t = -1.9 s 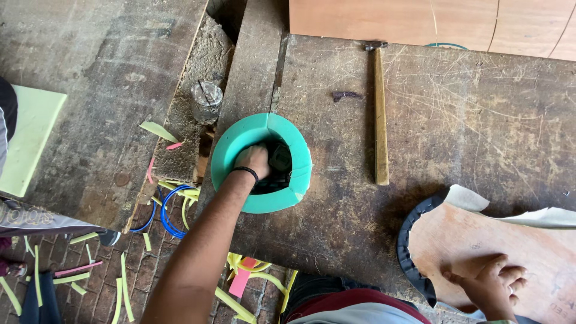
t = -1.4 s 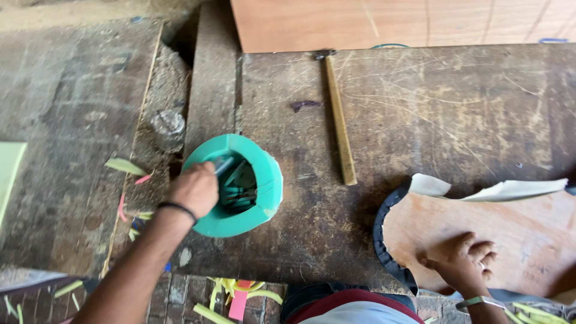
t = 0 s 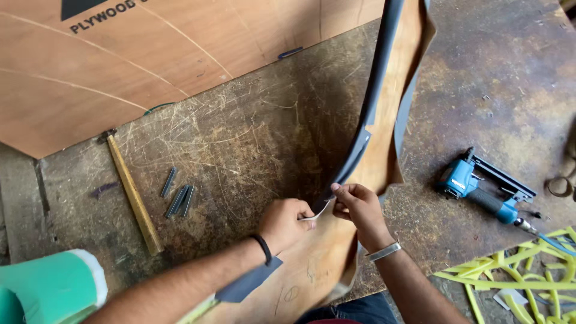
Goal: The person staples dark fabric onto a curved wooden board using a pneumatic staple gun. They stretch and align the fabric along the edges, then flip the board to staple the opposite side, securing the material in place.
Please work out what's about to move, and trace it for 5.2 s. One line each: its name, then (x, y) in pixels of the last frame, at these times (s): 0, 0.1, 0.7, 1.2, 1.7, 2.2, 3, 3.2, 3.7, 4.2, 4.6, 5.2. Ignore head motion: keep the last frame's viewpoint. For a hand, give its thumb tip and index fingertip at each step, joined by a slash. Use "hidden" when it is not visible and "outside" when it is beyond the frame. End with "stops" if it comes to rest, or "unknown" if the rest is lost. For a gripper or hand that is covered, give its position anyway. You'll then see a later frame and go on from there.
curved wooden board with dark fabric: (356, 184) (348, 185) (365, 176) (370, 166) (367, 160) (357, 163) (363, 156) (364, 157) (364, 159) (359, 147) (355, 148) (345, 157)
blue pneumatic staple gun: (486, 187) (486, 187) (486, 187) (486, 187) (486, 187) (455, 182) (395, 171) (390, 181) (427, 195) (434, 192) (434, 192) (408, 177)
left hand: (313, 223)/(309, 219) (313, 229)/(311, 223) (339, 192)/(339, 169) (363, 182)/(357, 153) (358, 177)/(351, 142) (345, 181)/(345, 133) (346, 186)/(342, 130) (349, 197)/(339, 131) (358, 173)/(350, 120) (314, 172)/(330, 157) (335, 181)/(327, 149) (328, 180)/(316, 141)
right hand: (336, 186)/(338, 194) (336, 183)/(336, 191) (389, 168)/(378, 173) (386, 164)/(374, 167) (371, 159)/(359, 163) (435, 197)/(452, 163) (385, 186)/(390, 175) (380, 198)/(386, 188) (389, 200)/(400, 182) (345, 176)/(340, 190) (341, 175)/(339, 191) (395, 192)/(405, 182)

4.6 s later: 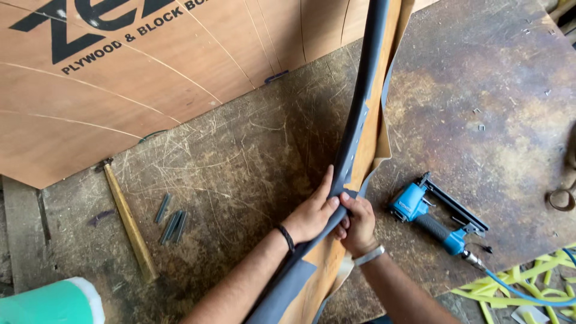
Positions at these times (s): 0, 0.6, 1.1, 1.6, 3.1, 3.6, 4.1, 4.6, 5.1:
curved wooden board with dark fabric: (356, 167) (347, 173) (351, 168) (351, 167) (370, 172) (364, 165) (359, 165) (359, 162) (363, 152)
blue pneumatic staple gun: (436, 216) (412, 195) (371, 196) (385, 186) (421, 226) (421, 226) (421, 226) (426, 205) (380, 196)
left hand: (337, 199)/(330, 165) (331, 196)/(319, 156) (330, 202)/(318, 154) (332, 202)/(320, 158) (379, 183)/(366, 145) (333, 207)/(333, 182) (339, 209)/(330, 167) (334, 205)/(325, 160) (334, 208)/(326, 159)
right hand: (344, 192)/(342, 208) (402, 208)/(412, 196) (373, 214)/(381, 209) (381, 201)/(391, 197) (374, 192)/(361, 195) (366, 186)/(355, 188) (353, 182)/(344, 191) (421, 222)/(432, 191) (378, 205)/(389, 207)

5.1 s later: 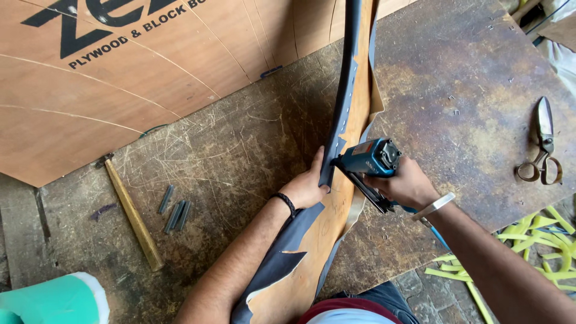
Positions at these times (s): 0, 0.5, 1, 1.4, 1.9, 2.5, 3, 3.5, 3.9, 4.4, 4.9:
curved wooden board with dark fabric: (351, 135) (347, 134) (345, 143) (346, 145) (340, 143) (332, 148) (327, 151) (330, 152) (326, 155) (321, 157) (307, 172)
blue pneumatic staple gun: (369, 165) (365, 181) (409, 189) (409, 189) (409, 189) (387, 185) (342, 218) (296, 244) (286, 261) (278, 273) (345, 236)
left hand: (327, 188)/(317, 144) (330, 201)/(313, 149) (275, 198)/(299, 191) (276, 201)/(300, 194) (294, 218)/(295, 192) (295, 228)/(288, 184) (295, 231)/(290, 185) (293, 242)/(289, 190) (263, 241)/(279, 221) (274, 269)/(271, 219) (223, 268)/(255, 246)
right hand: (367, 182)/(377, 184) (367, 198)/(376, 195) (326, 212)/(320, 214) (296, 209)/(300, 228) (306, 223)/(306, 236) (380, 208)/(401, 182) (364, 234)/(369, 226) (327, 254)/(343, 254) (316, 276)/(322, 264) (310, 284)/(322, 279) (358, 247)/(375, 246)

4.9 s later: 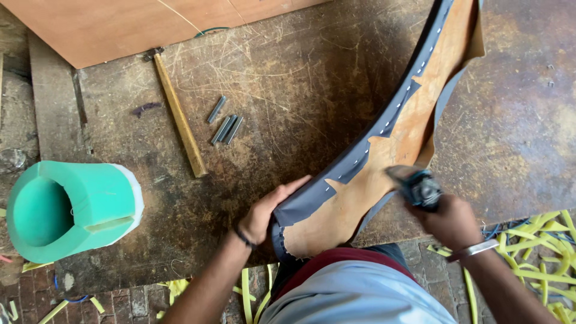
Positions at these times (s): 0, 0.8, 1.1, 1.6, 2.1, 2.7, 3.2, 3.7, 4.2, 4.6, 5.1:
curved wooden board with dark fabric: (409, 108) (388, 124) (388, 124) (398, 122) (396, 127) (392, 126) (385, 126) (382, 123) (386, 127) (387, 133) (365, 144)
blue pneumatic staple gun: (416, 189) (437, 189) (437, 189) (437, 189) (462, 179) (379, 213) (326, 213) (322, 220) (361, 207) (404, 194) (487, 176)
left hand: (287, 187)/(312, 177) (269, 211)/(274, 187) (274, 210)/(276, 188) (289, 212)/(290, 185) (292, 214)/(294, 182) (291, 214)/(294, 179) (293, 216)/(293, 178) (291, 214)/(292, 178) (291, 216)/(291, 179) (266, 211)/(274, 178) (278, 164)/(273, 149)
right hand: (409, 207)/(424, 211) (278, 203)/(264, 199) (279, 217)/(273, 211) (331, 211)/(323, 199) (442, 195)/(477, 170) (379, 242)/(386, 244) (326, 244)/(334, 242) (311, 251)/(327, 251) (342, 238)/(356, 249) (385, 220)/(402, 230) (473, 180)/(498, 158)

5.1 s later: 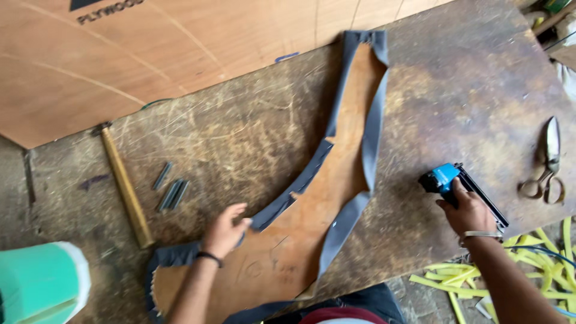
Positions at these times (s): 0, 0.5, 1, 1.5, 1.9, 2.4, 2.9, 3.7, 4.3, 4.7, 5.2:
curved wooden board with dark fabric: (328, 184) (354, 173) (371, 160) (367, 175) (370, 174) (362, 179) (370, 168) (372, 165) (372, 167) (373, 171) (369, 180)
blue pneumatic staple gun: (457, 191) (459, 186) (459, 186) (459, 186) (459, 186) (459, 186) (453, 176) (412, 88) (423, 112) (451, 129) (451, 129)
left hand: (247, 220)/(241, 205) (333, 209)/(307, 185) (392, 154)/(377, 107) (371, 194)/(353, 158) (397, 89)/(385, 77) (407, 92)/(392, 68) (384, 100)/(378, 61) (382, 103)/(377, 61) (386, 108)/(381, 60) (395, 102)/(384, 64) (406, 105)/(385, 74)
right hand: (438, 202)/(455, 177) (398, 139)/(399, 131) (404, 86)/(398, 89) (410, 87)/(393, 93) (411, 87)/(398, 91) (402, 90)/(391, 95) (442, 168)/(462, 148) (427, 95)/(424, 88) (429, 124)/(437, 106) (380, 136)/(375, 143) (391, 133)/(378, 137)

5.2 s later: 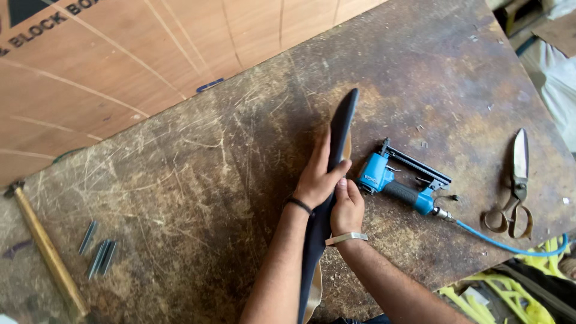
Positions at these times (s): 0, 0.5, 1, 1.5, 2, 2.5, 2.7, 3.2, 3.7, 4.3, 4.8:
curved wooden board with dark fabric: (315, 243) (326, 262) (322, 257) (309, 257) (291, 270) (266, 285) (255, 291) outside outside outside outside
blue pneumatic staple gun: (402, 178) (402, 178) (402, 178) (400, 165) (308, 170) (283, 210) (289, 201) (314, 203) (314, 203) (314, 203) (317, 196)
left hand: (350, 162)/(329, 124) (342, 199)/(322, 167) (325, 205)/(306, 168) (312, 204)/(289, 164) (284, 214)/(256, 180) (263, 240)/(219, 198) (248, 248)/(203, 210) (184, 272)/(132, 263) (179, 266)/(140, 254) (173, 305)/(150, 290) (184, 317)/(149, 290)
right hand: (344, 182)/(332, 184) (351, 182)/(338, 186) (334, 176)/(328, 180) (395, 184)/(409, 148) (312, 185)/(313, 167) (282, 230)/(287, 206) (287, 220)/(304, 196) (222, 295)/(227, 279) (187, 271)/(185, 273) (191, 270)/(194, 275) (326, 222)/(328, 184)

